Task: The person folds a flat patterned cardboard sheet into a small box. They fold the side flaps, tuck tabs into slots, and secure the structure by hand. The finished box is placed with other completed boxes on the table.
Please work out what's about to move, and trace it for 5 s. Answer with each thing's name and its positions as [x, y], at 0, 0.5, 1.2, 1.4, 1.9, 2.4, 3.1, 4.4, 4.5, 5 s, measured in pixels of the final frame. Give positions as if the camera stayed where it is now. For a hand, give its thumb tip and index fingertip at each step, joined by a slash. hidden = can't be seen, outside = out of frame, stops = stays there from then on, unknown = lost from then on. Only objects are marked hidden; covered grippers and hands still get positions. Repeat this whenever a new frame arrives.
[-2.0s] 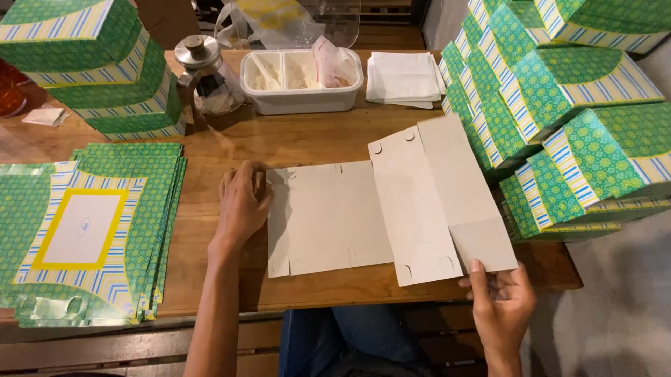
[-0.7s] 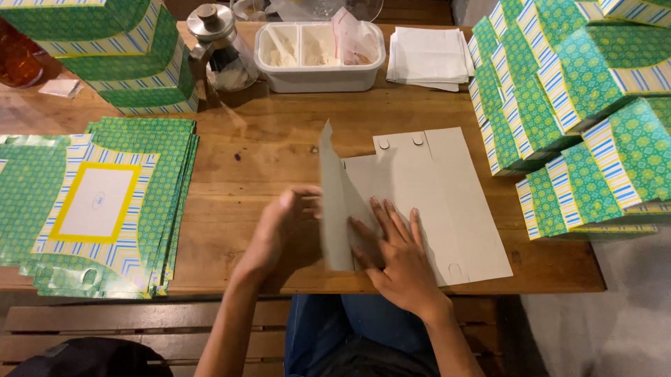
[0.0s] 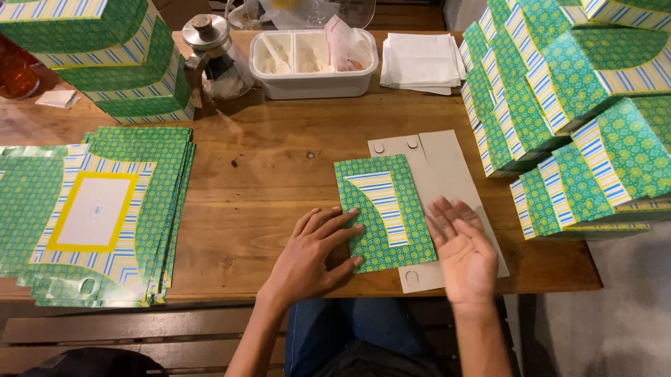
left hand: [362, 262]/[362, 232] [358, 252]/[359, 236] [349, 234]/[341, 201] [346, 221]/[332, 186] [335, 176]/[326, 150] [337, 206]/[328, 177] [351, 241]/[322, 185] [350, 210]/[344, 179] [357, 233]/[349, 202] [380, 270]/[358, 226]
right hand: [460, 224]/[455, 202] [372, 235]/[365, 206] [366, 237]/[362, 207] [366, 236]/[361, 207] [365, 235]/[361, 205] [354, 198]/[348, 174] [360, 195]/[368, 164] [367, 195]/[371, 160] [368, 196]/[371, 162] [371, 199]/[372, 160]

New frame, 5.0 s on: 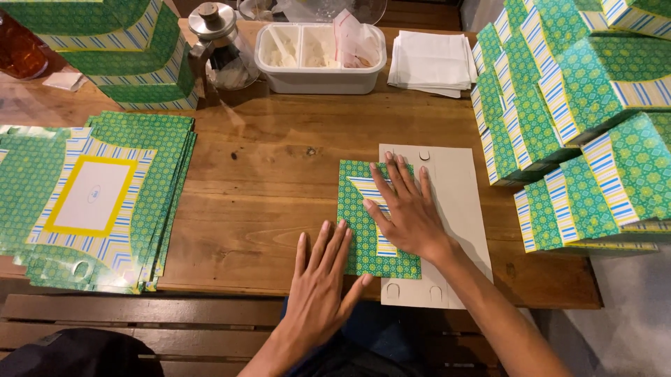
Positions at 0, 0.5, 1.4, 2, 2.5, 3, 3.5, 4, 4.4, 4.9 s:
green patterned cardboard box blank: [406, 223] [407, 223] [410, 225] [406, 223] [405, 223] [383, 221] [375, 220] [373, 221] [374, 220] [306, 202]
left hand: [370, 277]/[351, 230] [374, 213]/[352, 179] [377, 281]/[355, 229] [425, 225]/[397, 175] [401, 220]/[365, 155] [302, 207]/[273, 161] [270, 211]/[246, 165] [282, 222]/[265, 172] [291, 211]/[252, 177] [198, 159]/[199, 144]
right hand: [367, 203]/[371, 163] [366, 202]/[370, 166] [369, 203]/[375, 164] [469, 162]/[461, 151] [464, 163]/[459, 153] [462, 164]/[456, 154] [461, 164]/[457, 154] [461, 165]/[456, 154] [418, 179]/[413, 169] [374, 209]/[365, 189]

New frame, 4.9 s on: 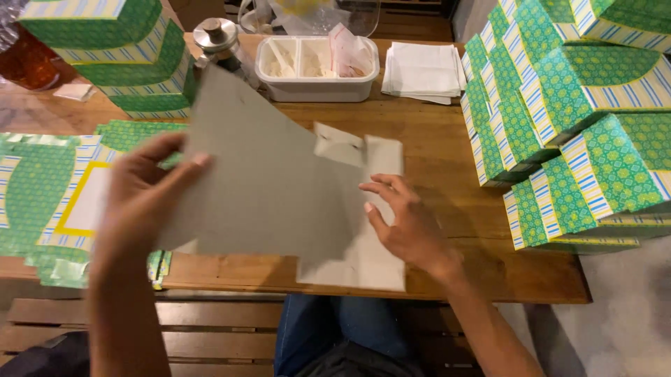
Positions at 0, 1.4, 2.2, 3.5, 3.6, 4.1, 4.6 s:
green patterned cardboard box blank: [304, 199] [304, 205] [297, 221] [304, 226] stops
left hand: [205, 158]/[206, 146] [331, 199]/[352, 181] [358, 252]/[355, 210] [363, 258]/[354, 211] stops
right hand: [368, 206]/[359, 188] [358, 252]/[360, 216] [362, 270]/[355, 239] [364, 237]/[361, 203] [366, 253]/[361, 217] [367, 291]/[364, 251] [361, 236]/[358, 205]

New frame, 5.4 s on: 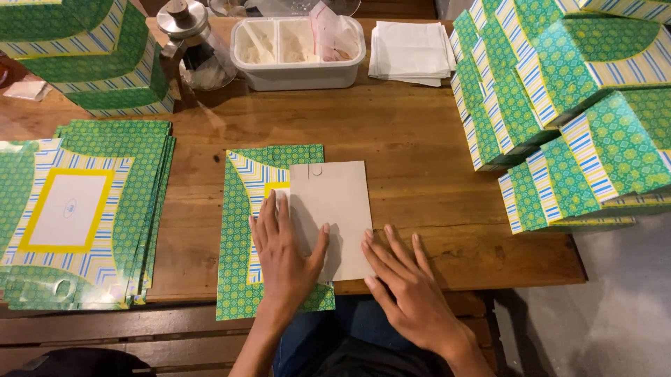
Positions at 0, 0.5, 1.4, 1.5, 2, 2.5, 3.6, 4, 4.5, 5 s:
green patterned cardboard box blank: [297, 227] [299, 227] [296, 226] [300, 227] [375, 195] [319, 214] [324, 212] [323, 217] [314, 216] [310, 219]
left hand: [324, 227]/[283, 195] [337, 229]/[292, 197] [328, 211]/[294, 176] [321, 203]/[300, 172] [345, 162]/[327, 115] [220, 170]/[211, 154] [385, 299]/[382, 240] [397, 302]/[378, 226] [372, 243]/[377, 237] [363, 237]/[369, 226]
right hand: [367, 280]/[359, 239] [357, 218]/[350, 191] [403, 243]/[397, 221] [405, 243]/[400, 220] [423, 238]/[419, 216] [448, 233]/[460, 206] [440, 283]/[422, 264] [421, 249]/[422, 225] [395, 251]/[419, 210] [394, 295]/[390, 274]

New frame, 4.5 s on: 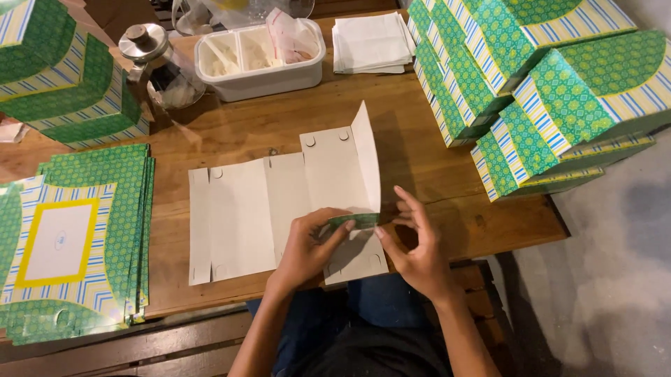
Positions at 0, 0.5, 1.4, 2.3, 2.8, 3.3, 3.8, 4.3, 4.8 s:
green patterned cardboard box blank: [296, 209] [291, 213] [285, 210] [287, 211] [287, 206] [285, 206] stops
left hand: [354, 227]/[358, 220] [344, 222]/[349, 211] [341, 228]/[353, 212] [346, 231]/[363, 217] [343, 229]/[361, 218] [343, 231]/[360, 217] [349, 243]/[360, 224] [345, 236]/[357, 224] [345, 237]/[359, 223]
right hand: [377, 231]/[395, 189] [382, 273]/[376, 254] [373, 233]/[365, 242] [376, 229]/[369, 238] [373, 228]/[367, 236] [368, 231]/[367, 235] [367, 230]/[363, 234] [369, 233]/[367, 236] [369, 237]/[366, 237]

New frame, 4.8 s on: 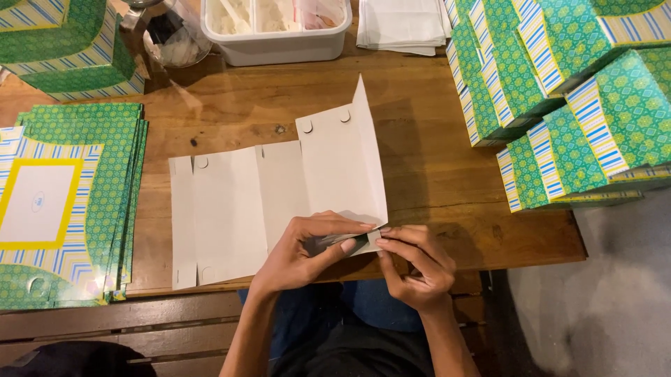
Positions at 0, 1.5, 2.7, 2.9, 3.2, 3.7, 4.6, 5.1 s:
green patterned cardboard box blank: [287, 199] [264, 229] [307, 228] [312, 229] [317, 213] [334, 200] [350, 178] [348, 178]
left hand: [357, 243]/[374, 228] [365, 266]/[370, 247] [334, 313]/[360, 314] [322, 314]/[347, 316] [292, 282]/[303, 282] [237, 227]/[231, 198] [241, 152]/[246, 127] [296, 235]/[295, 220]
right hand: [380, 243]/[378, 243] [376, 246]/[383, 231] [415, 187]/[425, 152] [435, 194]/[429, 174] [435, 231]/[426, 210] [385, 277]/[383, 230] [339, 242]/[336, 229] [340, 225]/[341, 217]

